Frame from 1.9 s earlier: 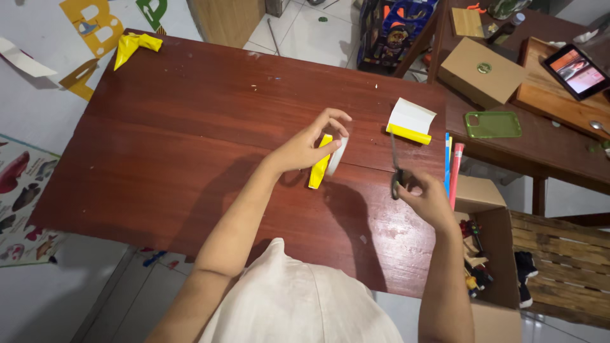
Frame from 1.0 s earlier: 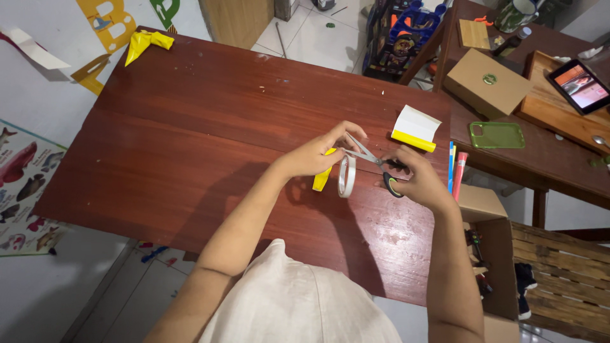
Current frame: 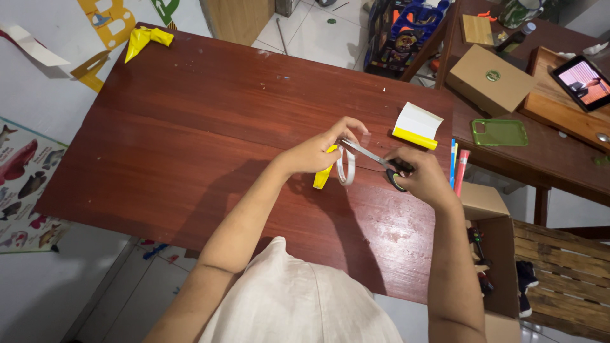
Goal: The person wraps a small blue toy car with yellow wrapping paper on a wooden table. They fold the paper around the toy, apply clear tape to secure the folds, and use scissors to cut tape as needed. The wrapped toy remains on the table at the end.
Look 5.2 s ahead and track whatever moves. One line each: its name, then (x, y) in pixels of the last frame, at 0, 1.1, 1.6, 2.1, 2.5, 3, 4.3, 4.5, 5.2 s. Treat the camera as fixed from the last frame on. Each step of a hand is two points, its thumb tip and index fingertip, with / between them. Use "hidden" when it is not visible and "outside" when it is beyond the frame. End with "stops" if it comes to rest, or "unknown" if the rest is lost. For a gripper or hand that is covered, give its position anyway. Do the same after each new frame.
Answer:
roll of clear tape: (346, 166) (343, 166) (342, 165) (340, 160) (338, 158) (335, 174) (358, 204) stops
black and green handled scissors: (381, 161) (365, 167) (364, 161) (361, 158) (362, 173) (359, 167) (402, 195) (400, 196) (396, 197)
left hand: (337, 153)/(362, 132) (355, 149)/(354, 125) (350, 149)/(346, 129) (346, 142)/(345, 114) (340, 137)/(349, 109) (342, 145)/(355, 118) (346, 158)/(363, 127) (344, 159)/(361, 128) (334, 159)/(351, 129)
right hand: (388, 175)/(386, 162) (339, 170)/(349, 171) (342, 164)/(350, 166) (339, 163)/(346, 163) (342, 176)/(354, 171) (362, 181)/(364, 166) (399, 212)/(408, 202) (401, 211)/(407, 201) (368, 170)/(371, 160)

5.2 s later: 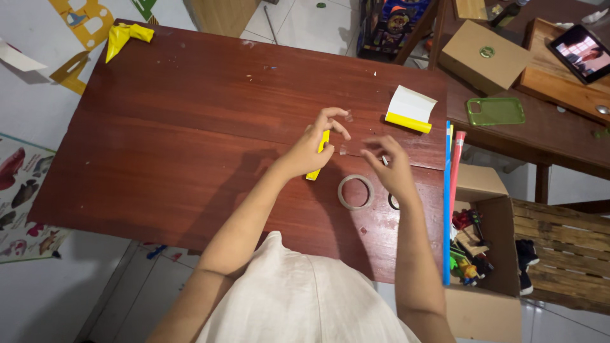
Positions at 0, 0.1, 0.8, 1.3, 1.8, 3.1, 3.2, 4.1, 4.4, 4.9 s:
toy wrapped in yellow paper: (320, 154) (320, 154) (320, 154) (320, 154) (312, 138) (312, 123) (311, 123) (308, 125) (300, 125) (294, 127)
left hand: (329, 147)/(345, 115) (329, 148)/(343, 115) (323, 148)/(336, 111) (310, 166)/(305, 128) (309, 179)/(315, 155) (318, 158)/(310, 135) (318, 157)/(309, 137) (314, 159)/(311, 138) (309, 157)/(310, 138) (308, 151)/(307, 141)
right hand: (365, 156)/(367, 145) (357, 151)/(359, 140) (347, 141)/(349, 139) (371, 142)/(373, 134) (330, 157)/(344, 122) (322, 157)/(339, 128) (323, 157)/(338, 127) (338, 144)/(338, 134) (331, 145)/(332, 143) (322, 145)/(323, 145)

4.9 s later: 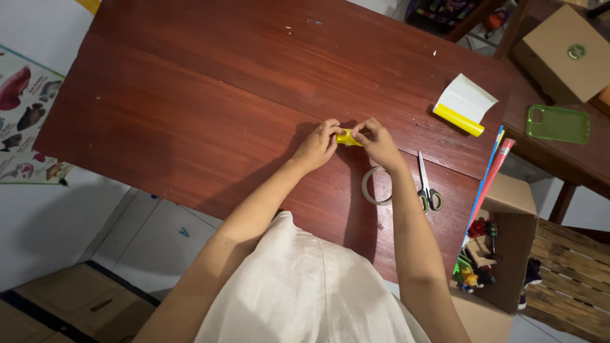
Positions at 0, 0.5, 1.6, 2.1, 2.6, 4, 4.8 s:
right hand: (353, 134)/(355, 134) (349, 132)/(350, 132) (346, 139)/(350, 131) (348, 138)/(352, 130) (347, 127)/(352, 127) (346, 131)/(344, 127) (351, 150)/(348, 129)

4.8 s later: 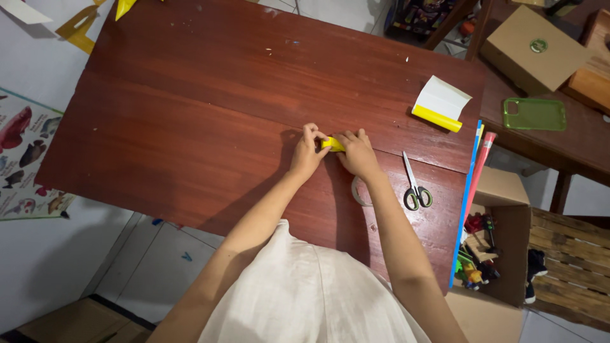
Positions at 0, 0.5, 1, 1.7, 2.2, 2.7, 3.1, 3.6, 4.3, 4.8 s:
toy wrapped in yellow paper: (335, 144) (334, 144) (333, 147) (337, 147) (353, 137) (359, 137) (360, 129) (359, 138) (360, 145) (348, 142)
left hand: (329, 146)/(317, 129) (328, 148)/(320, 128) (329, 153)/(322, 129) (334, 153)/(325, 130) (343, 146)/(343, 126) (341, 143)/(328, 121) (346, 141)/(319, 113) (351, 147)/(329, 118) (347, 150)/(333, 109) (348, 143)/(333, 110)
right hand: (339, 155)/(333, 135) (337, 151)/(333, 136) (339, 153)/(332, 140) (346, 151)/(340, 142) (356, 146)/(358, 133) (378, 139)/(386, 112) (389, 153)/(398, 141) (364, 150)/(378, 133) (359, 160)/(364, 148) (345, 166)/(350, 155)

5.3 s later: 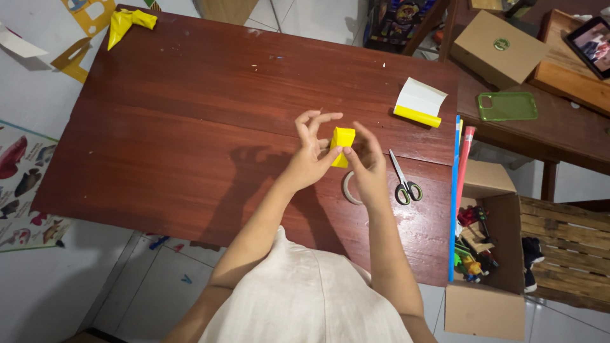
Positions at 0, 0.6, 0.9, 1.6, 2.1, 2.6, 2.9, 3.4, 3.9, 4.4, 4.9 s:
toy wrapped in yellow paper: (342, 146) (348, 165) (350, 169) (350, 170) (331, 150) (347, 154) (351, 142) (350, 129) stops
left hand: (337, 148)/(320, 114) (342, 170)/(342, 125) (343, 172)/(348, 134) (344, 172)/(351, 133) (325, 151)/(316, 111) (340, 151)/(330, 122) (347, 151)/(336, 128) (347, 139)/(336, 116) (352, 140)/(342, 116) (352, 139)/(341, 116) (351, 138)/(340, 122)
right hand: (345, 149)/(355, 125) (374, 140)/(373, 128) (363, 141)/(368, 132) (363, 142)/(364, 141) (371, 152)/(380, 137) (350, 153)/(385, 113) (354, 144)/(392, 112) (376, 141)/(379, 143) (365, 137)/(364, 136) (362, 133)/(364, 136) (360, 132)/(365, 135)

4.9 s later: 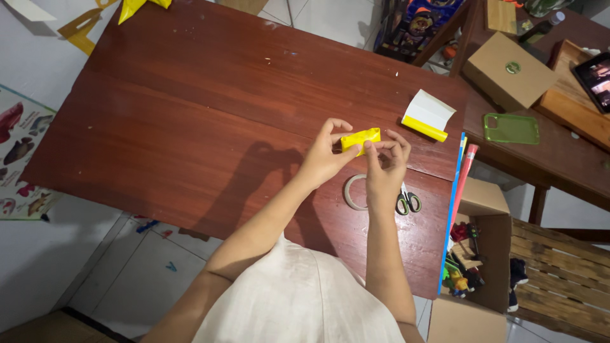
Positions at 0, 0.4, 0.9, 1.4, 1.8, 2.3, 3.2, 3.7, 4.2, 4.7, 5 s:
toy wrapped in yellow paper: (360, 140) (360, 144) (366, 149) (365, 151) (368, 153) (366, 156) (364, 152) (333, 144) (266, 142) (253, 125) (204, 55)
left hand: (357, 148)/(349, 130) (355, 150)/(347, 131) (361, 158)/(354, 134) (361, 150)/(361, 142) (360, 150)/(364, 143) (359, 152)/(363, 145) (362, 155)/(368, 152) (327, 148)/(331, 132) (236, 138)/(240, 135) (153, 130)/(148, 125) (138, 112)/(133, 104)
right hand: (368, 143)/(372, 147) (368, 147)/(397, 134) (372, 148)/(374, 141) (384, 147)/(375, 130) (370, 156)/(383, 129) (366, 166)/(378, 138) (365, 167)/(375, 149) (350, 156)/(351, 132) (278, 147)/(275, 143) (262, 124)/(259, 118) (216, 52)/(213, 53)

